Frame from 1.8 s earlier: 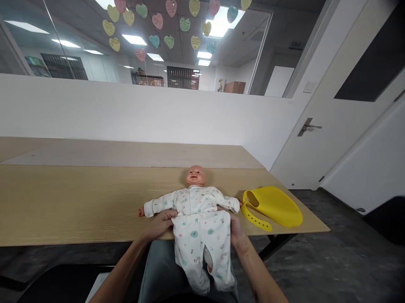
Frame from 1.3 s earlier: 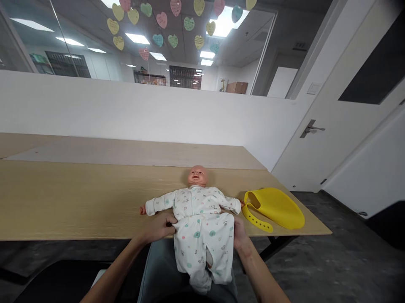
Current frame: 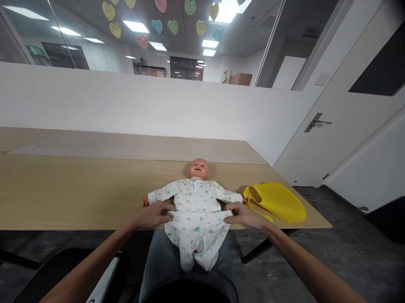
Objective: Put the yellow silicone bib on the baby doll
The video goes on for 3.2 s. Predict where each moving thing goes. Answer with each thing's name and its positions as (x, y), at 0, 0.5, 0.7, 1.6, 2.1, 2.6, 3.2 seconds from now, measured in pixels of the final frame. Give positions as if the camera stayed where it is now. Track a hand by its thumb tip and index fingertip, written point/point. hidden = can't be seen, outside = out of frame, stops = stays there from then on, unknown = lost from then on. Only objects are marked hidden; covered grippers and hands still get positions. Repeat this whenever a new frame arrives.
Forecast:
left hand: (171, 218)/(170, 221) (178, 203)/(174, 210) (177, 201)/(176, 209) (185, 199)/(180, 205) (183, 196)/(173, 201) (166, 218)/(168, 209) (167, 212)/(168, 211)
right hand: (224, 220)/(227, 219) (220, 206)/(220, 209) (212, 209)/(213, 208) (206, 200)/(207, 203) (208, 197)/(217, 204) (226, 217)/(224, 210) (223, 222)/(220, 218)

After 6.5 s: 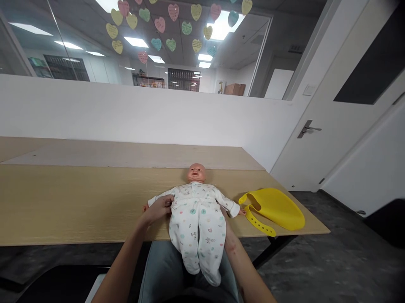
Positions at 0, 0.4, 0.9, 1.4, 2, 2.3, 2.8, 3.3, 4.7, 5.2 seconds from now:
baby doll in white patterned pajamas: (197, 215) (197, 215) (197, 216) (197, 217) (195, 222) (197, 217) (198, 216) (196, 218) (191, 215) (187, 217)
left hand: (176, 211)/(177, 209) (178, 207)/(174, 209) (182, 205)/(180, 207) (189, 207)/(186, 209) (189, 194)/(185, 198) (193, 205)/(191, 201) (185, 230)/(193, 214) (185, 225)/(183, 224) (189, 216)/(192, 211) (191, 224)/(188, 219)
right hand: (210, 206)/(207, 204) (221, 216)/(217, 211) (210, 210)/(216, 211) (205, 211)/(210, 210) (203, 195)/(208, 198) (204, 197)/(208, 198) (192, 250)/(188, 249) (180, 243)/(180, 251) (181, 253)/(176, 247) unknown

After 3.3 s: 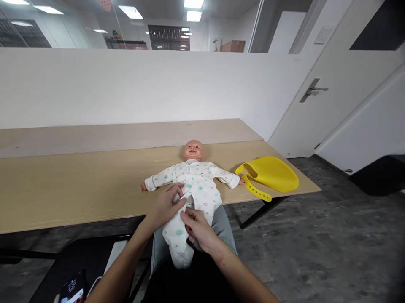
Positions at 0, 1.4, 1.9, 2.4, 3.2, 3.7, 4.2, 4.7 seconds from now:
baby doll in white patterned pajamas: (194, 191) (189, 189) (185, 191) (186, 189) (189, 189) (193, 188) stops
left hand: (184, 198)/(181, 198) (186, 190)/(190, 185) (189, 197)/(186, 193) (180, 203)/(176, 196) (177, 187)/(181, 188) (180, 183)/(182, 181) (177, 175)/(175, 180) (172, 180)/(172, 182)

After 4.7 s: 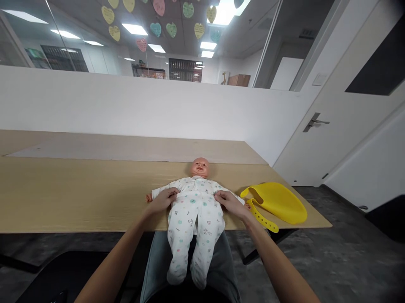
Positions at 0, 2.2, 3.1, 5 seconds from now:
baby doll in white patterned pajamas: (197, 210) (197, 207) (197, 204) (197, 191)
yellow silicone bib: (279, 202) (279, 202) (277, 206) (211, 260)
left hand: (177, 197)/(177, 199) (179, 196)/(183, 191) (211, 189)/(209, 181) (180, 222)/(186, 233)
right hand: (216, 198)/(218, 202) (215, 196)/(215, 189) (256, 202)/(250, 189) (255, 216)/(230, 214)

